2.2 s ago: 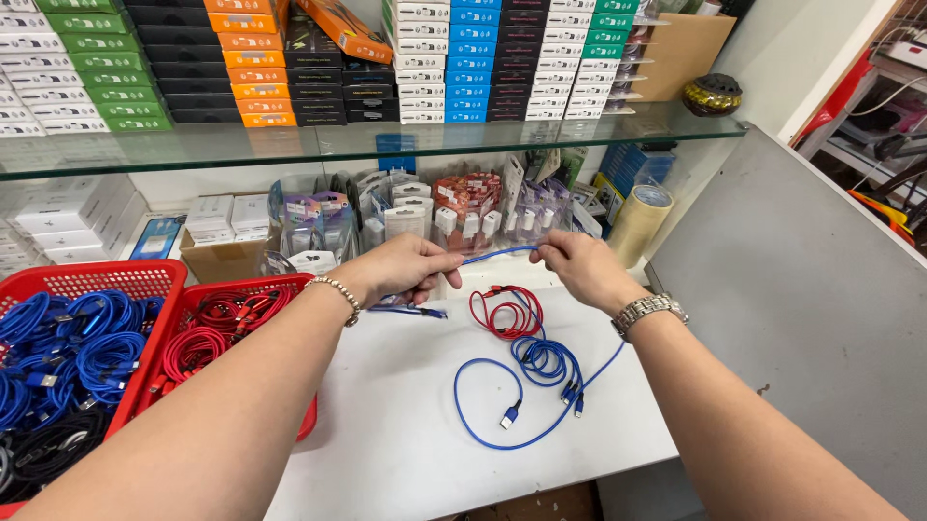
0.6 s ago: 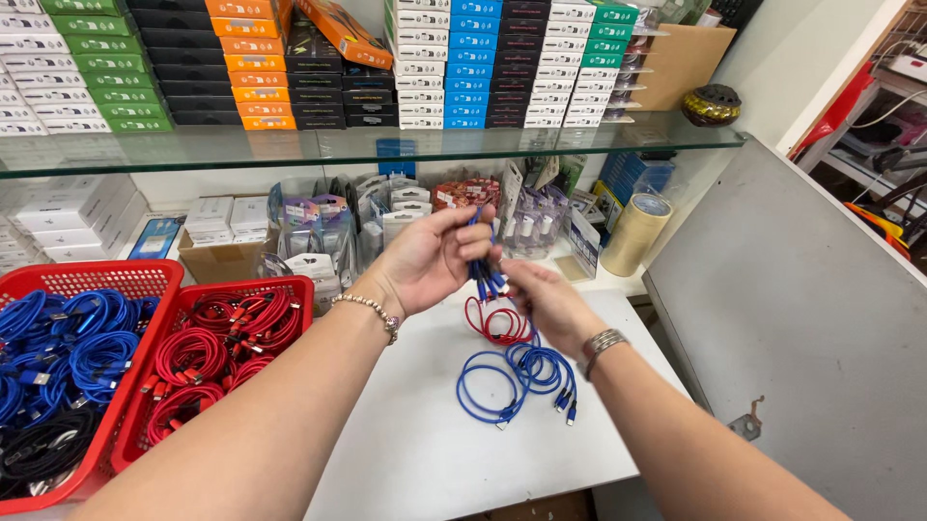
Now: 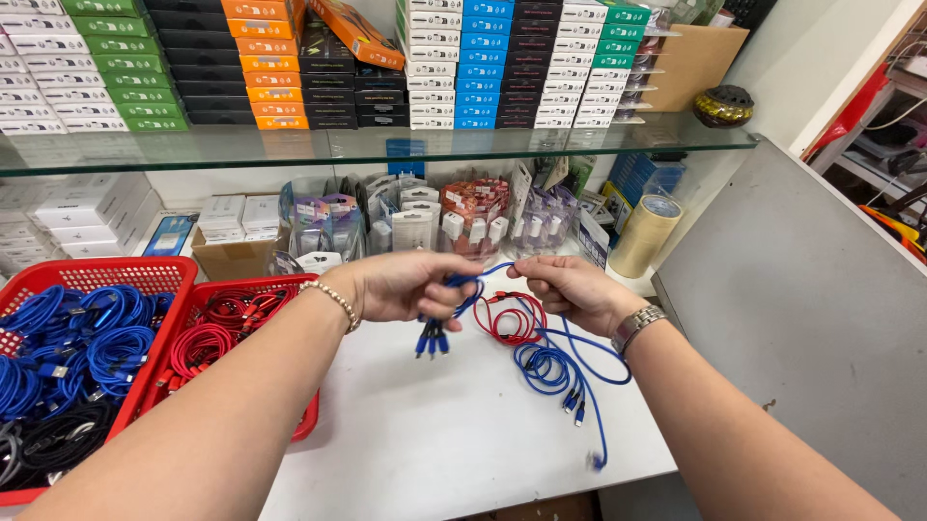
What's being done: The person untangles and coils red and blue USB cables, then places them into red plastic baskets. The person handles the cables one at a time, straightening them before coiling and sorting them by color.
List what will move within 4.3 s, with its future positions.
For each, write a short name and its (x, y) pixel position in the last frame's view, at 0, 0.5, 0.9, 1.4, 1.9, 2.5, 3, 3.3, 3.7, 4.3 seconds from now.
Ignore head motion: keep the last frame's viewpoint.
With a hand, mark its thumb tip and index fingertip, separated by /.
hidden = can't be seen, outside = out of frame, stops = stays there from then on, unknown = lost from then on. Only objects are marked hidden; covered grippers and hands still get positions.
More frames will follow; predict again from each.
blue USB cable: (478, 279) (420, 204) (442, 304) (407, 280) (395, 218) (400, 297) (395, 272) (408, 297) (424, 294) (439, 267)
left hand: (475, 269)/(461, 291) (440, 218)/(432, 227) (433, 313)/(413, 320) (361, 296)/(350, 319) (351, 176)/(354, 186) (421, 274)/(410, 318) (411, 197)/(425, 223) (432, 266)/(427, 296) (432, 250)/(435, 259) (447, 246)/(451, 252)
right hand: (520, 264)/(511, 276) (462, 321)/(451, 343) (504, 332)/(513, 348) (549, 303)/(548, 326) (519, 301)/(526, 307) (505, 241)/(491, 250) (414, 350)/(396, 366) (449, 286)/(442, 299) (453, 266)/(443, 288) (469, 245)/(456, 262)

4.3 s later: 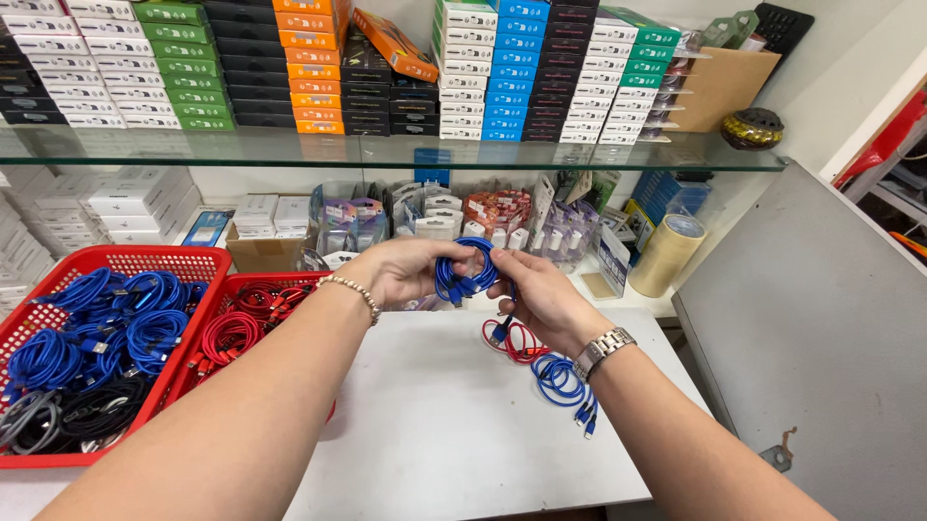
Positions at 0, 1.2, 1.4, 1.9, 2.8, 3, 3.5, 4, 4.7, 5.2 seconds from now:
blue USB cable: (466, 271) (485, 289) (471, 296) (423, 278) (177, 311) (102, 323) (52, 348) (99, 308) hidden hidden
red USB cable: (514, 340) (514, 340) (514, 340) (514, 340) (514, 340) (514, 340) (514, 340) (514, 340) (514, 340) (541, 315)
left hand: (475, 251)/(478, 258) (479, 290)/(475, 288) (468, 291)/(462, 284) (394, 272)/(397, 280) (142, 307)/(140, 319) (58, 323)/(54, 337) (14, 351)/outside (74, 306)/(42, 303) (430, 265)/(429, 262) (518, 301)/(514, 301)
right hand: (497, 251)/(483, 267) (496, 286)/(497, 274) (485, 283)/(472, 264) (445, 272)/(435, 270) (204, 296)/(191, 291) (126, 309)/(113, 303) (66, 344)/(60, 320) (106, 312)/(105, 288) (438, 269)/(434, 265) (537, 348)/(549, 327)

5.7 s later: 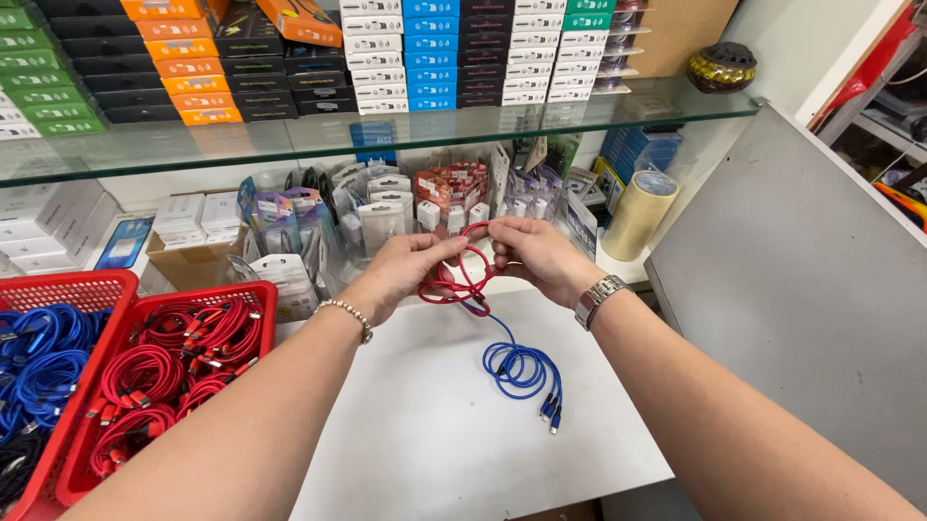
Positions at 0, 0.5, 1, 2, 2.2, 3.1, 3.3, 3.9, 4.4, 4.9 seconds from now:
red USB cable: (459, 278) (458, 277) (387, 283) (376, 327) (372, 343) (497, 330) (518, 338) (462, 324) (457, 309) (499, 305)
blue USB cable: (520, 369) (520, 369) (489, 346) (507, 332) (478, 352) (485, 334) stops
left hand: (459, 245)/(457, 265) (398, 255)/(398, 263) (389, 297)/(405, 317) (352, 333)/(369, 342) (353, 353)/(367, 356) (423, 268)/(435, 289) (456, 273)/(465, 285) (427, 261)/(436, 272) (331, 293)/(336, 297) (456, 290)/(441, 285)
right hand: (494, 226)/(483, 236) (603, 179)/(602, 188) (484, 298)/(475, 298) (550, 278)/(532, 281) (481, 325)/(477, 324) (489, 271)/(479, 272) (514, 284)/(511, 282) (459, 271)/(445, 266) (574, 234)/(569, 233) (557, 226)/(540, 220)

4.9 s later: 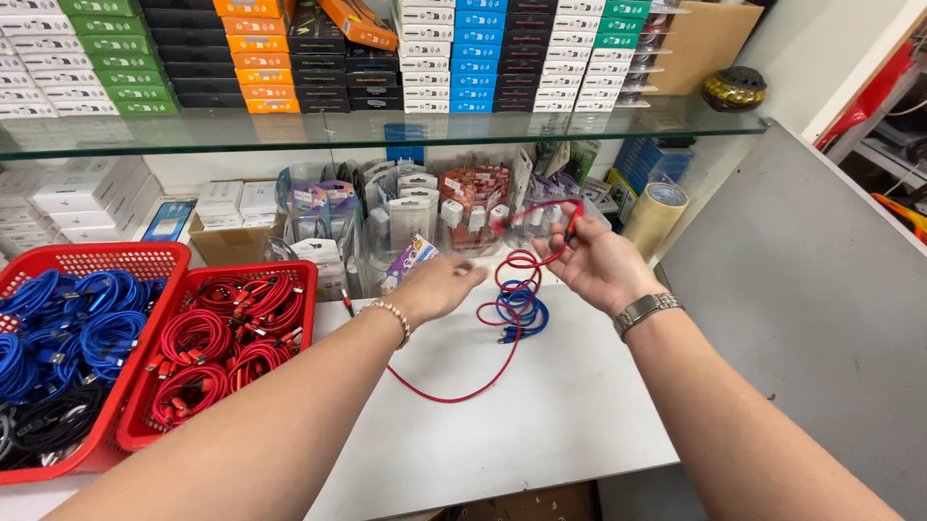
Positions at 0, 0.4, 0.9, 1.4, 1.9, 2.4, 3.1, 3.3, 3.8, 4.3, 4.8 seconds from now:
red USB cable: (514, 297) (522, 303) (496, 308) (525, 398) (440, 325) (488, 289) (482, 268) (462, 274) (497, 287) (491, 274) (495, 237)
left hand: (486, 273)/(468, 270) (527, 279)/(514, 300) (382, 256)/(381, 258) (490, 329)/(475, 288) (418, 233)/(436, 247) (380, 282)/(387, 276) (433, 248)/(436, 268) (385, 244)/(390, 260) (386, 232)/(393, 250) (463, 269)/(443, 297) (458, 243)/(452, 275)
right hand: (580, 218)/(565, 212) (583, 234)/(570, 227) (656, 272)/(638, 272) (574, 236)/(567, 240) (517, 274)/(498, 306) (531, 288)/(520, 304) (523, 278)/(503, 299) (529, 295)/(526, 319) (607, 328)/(623, 357) (531, 275)/(521, 288) (523, 241)/(509, 252)

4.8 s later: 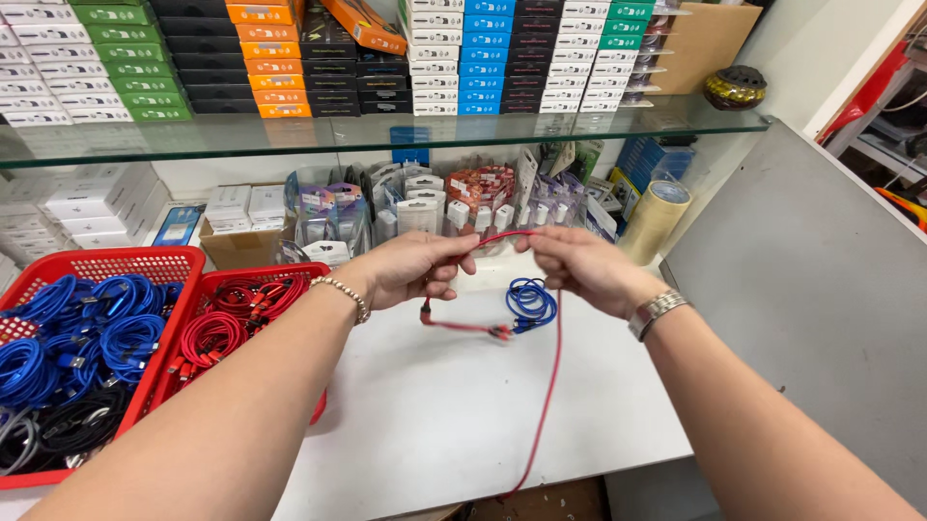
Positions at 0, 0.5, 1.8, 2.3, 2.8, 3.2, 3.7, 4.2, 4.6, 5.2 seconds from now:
red USB cable: (507, 234) (497, 212) (440, 258) (384, 287) (447, 263) (398, 296) (458, 238) (400, 299) (421, 241) (438, 274)
left hand: (471, 240)/(466, 272) (438, 253)/(442, 285) (437, 249)/(447, 290) (415, 233)/(415, 245) (432, 214)/(442, 230) (408, 247)/(399, 257) (438, 183)/(451, 202) (422, 255)/(401, 295) (431, 193)/(443, 206) (425, 228)/(424, 247)
right hand: (535, 237)/(520, 249) (538, 202)/(526, 218) (518, 207)/(513, 222) (394, 331)/(372, 356) (481, 243)/(477, 256) (416, 309)/(395, 333) (472, 266)/(464, 281) (474, 257)/(462, 270) (423, 304)/(404, 316) (472, 246)/(463, 252)

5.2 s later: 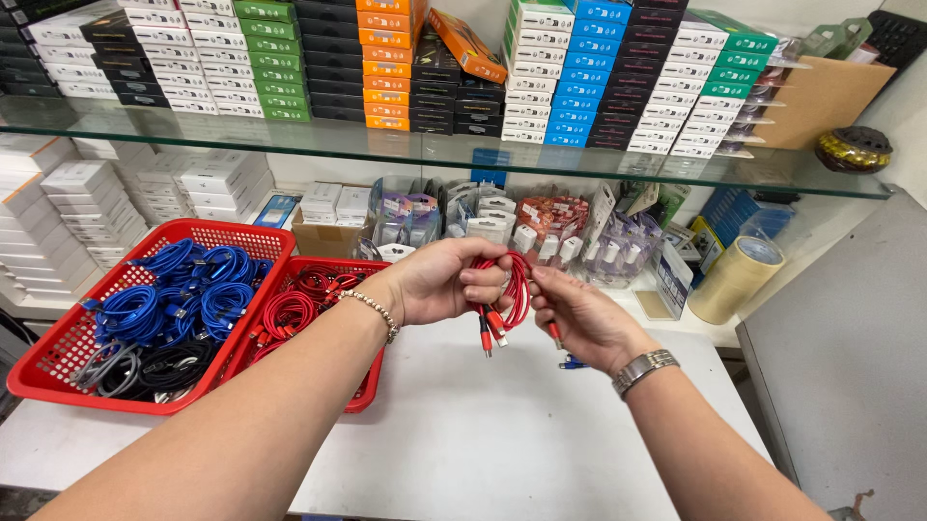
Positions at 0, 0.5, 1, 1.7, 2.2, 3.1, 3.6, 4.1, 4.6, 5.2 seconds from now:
red USB cable: (504, 294) (489, 279) (515, 283) (449, 303) (334, 332) (327, 343) stops
blue USB cable: (574, 362) (574, 362) (574, 362) (574, 362) (574, 362) (574, 362) (618, 290) (632, 311) (693, 255) (651, 295)
left hand: (498, 247)/(496, 266) (478, 239)/(486, 253) (494, 261)/(504, 276) (440, 283)/(439, 296) (315, 330)/(306, 319) (475, 313)/(465, 310) (558, 344)/(548, 349) (549, 347)/(550, 347) (526, 270)/(524, 281) (484, 368)/(455, 398)
right hand: (540, 271)/(529, 276) (505, 295)/(491, 283) (548, 270)/(530, 269) (471, 297)/(457, 277) (356, 324)/(354, 309) (500, 317)/(503, 314) (576, 367)/(578, 366) (574, 377)/(577, 366) (644, 327)/(639, 312) (650, 288)/(650, 262)

